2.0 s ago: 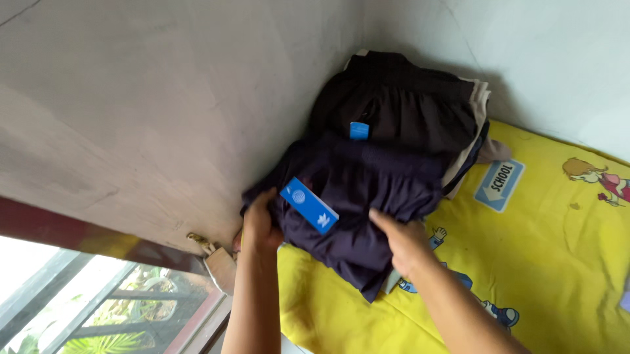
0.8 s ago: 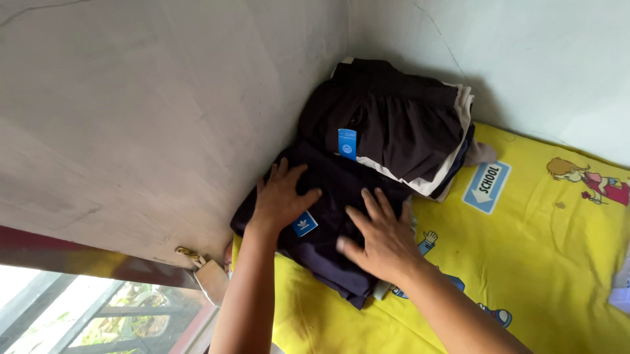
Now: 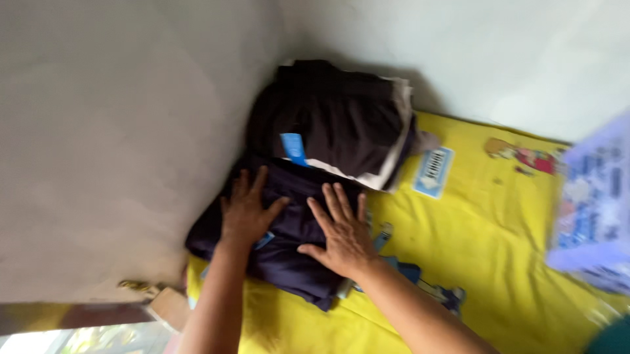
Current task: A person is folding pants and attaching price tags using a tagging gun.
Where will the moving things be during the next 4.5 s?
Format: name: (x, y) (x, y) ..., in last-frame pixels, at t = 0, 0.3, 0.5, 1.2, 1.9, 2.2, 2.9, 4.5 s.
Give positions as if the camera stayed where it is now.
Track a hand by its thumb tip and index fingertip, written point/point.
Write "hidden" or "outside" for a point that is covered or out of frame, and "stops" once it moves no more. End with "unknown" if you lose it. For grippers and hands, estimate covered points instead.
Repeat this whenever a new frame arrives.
navy pants with red logo: hidden outside outside outside outside outside (438, 313) (537, 203)
left hand: (288, 202)/(265, 173) (298, 200)/(279, 162) (291, 192)/(283, 174) outside outside outside/(606, 342) unknown
right hand: (303, 255)/(313, 204) (381, 289)/(399, 246) (425, 312)/(442, 280) outside outside outside outside/(434, 324) outside

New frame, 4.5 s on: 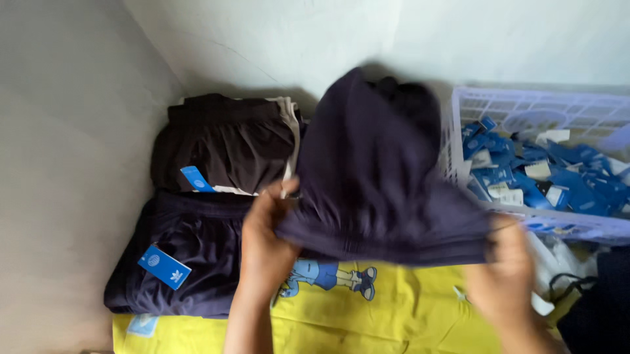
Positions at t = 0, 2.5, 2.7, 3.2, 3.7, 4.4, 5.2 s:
navy pants with red logo: (374, 182) (373, 276) (377, 259) (368, 260) (372, 273) (364, 157) (364, 261)
left hand: (309, 216)/(300, 190) (327, 270)/(315, 239) (284, 252)/(273, 222) (303, 281)/(287, 239) (323, 308)/(315, 279) (307, 204)/(290, 178) (314, 224)/(303, 198)
right hand: (479, 242)/(484, 225) (425, 282)/(417, 266) (482, 233)/(473, 225) (449, 306)/(451, 258) (445, 282)/(444, 241) (463, 212)/(470, 169) (408, 235)/(430, 209)

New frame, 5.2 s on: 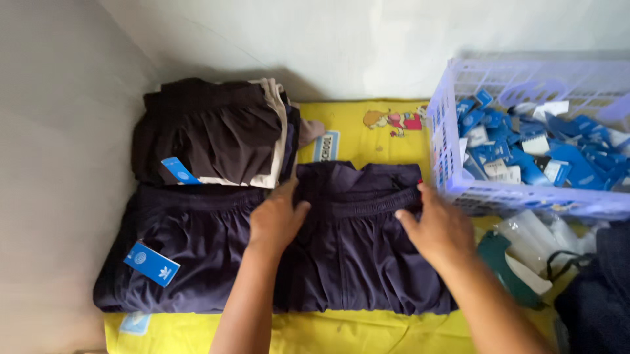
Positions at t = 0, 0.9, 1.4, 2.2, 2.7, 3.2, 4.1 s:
navy pants with red logo: (359, 246) (367, 243) (371, 249) (362, 227) (358, 229) (363, 239) (362, 230)
left hand: (306, 210)/(294, 184) (355, 218)/(353, 207) (319, 235)/(320, 210) (303, 214)/(268, 192) (300, 303)/(310, 274) (294, 312)/(307, 287) (307, 292)/(309, 279)
right hand: (403, 217)/(426, 190) (428, 293)/(421, 301) (454, 283)/(440, 271) (449, 237)/(459, 225) (431, 290)/(422, 269) (474, 299)/(455, 285) (437, 293)/(434, 294)

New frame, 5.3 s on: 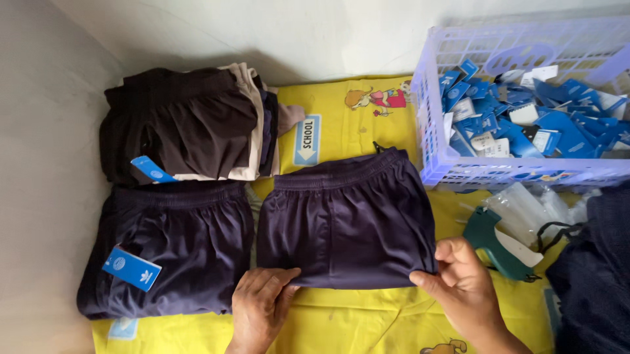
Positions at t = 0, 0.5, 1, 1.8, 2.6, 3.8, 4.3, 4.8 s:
navy pants with red logo: (346, 224) (351, 216) (351, 216) (350, 222) (357, 241) stops
left hand: (298, 289)/(298, 278) (292, 239)/(296, 235) (292, 259)/(293, 253) (286, 279)/(287, 272) (301, 309)/(300, 303) (315, 232)/(318, 224) (329, 265)/(318, 263) (334, 260)/(334, 252)
right hand: (417, 282)/(441, 266) (390, 287)/(400, 245) (447, 238)/(453, 249) (430, 273)/(438, 271) (451, 295)/(444, 280) (372, 244)/(362, 222) (335, 259)/(356, 253) (364, 240)/(375, 253)

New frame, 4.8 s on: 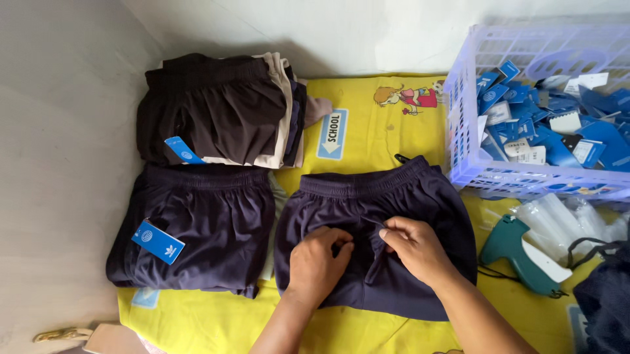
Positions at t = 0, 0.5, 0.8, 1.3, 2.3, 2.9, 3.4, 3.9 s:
blue price tag with white back: hidden hidden hidden hidden hidden (513, 115) (397, 236) (378, 246)
left hand: (350, 254)/(351, 246) (377, 246)/(376, 254) (366, 238)/(370, 244) (369, 240)/(368, 243) (372, 249)/(373, 242) (371, 251)/(357, 237) (367, 244)/(350, 235) (367, 247)/(354, 232)
right hand: (382, 237)/(392, 251) (386, 236)/(387, 249) (384, 236)/(387, 246) (381, 239)/(385, 245) (505, 159)/(493, 154) (512, 128)/(528, 122) (418, 220)/(394, 228) (393, 244)/(378, 240)

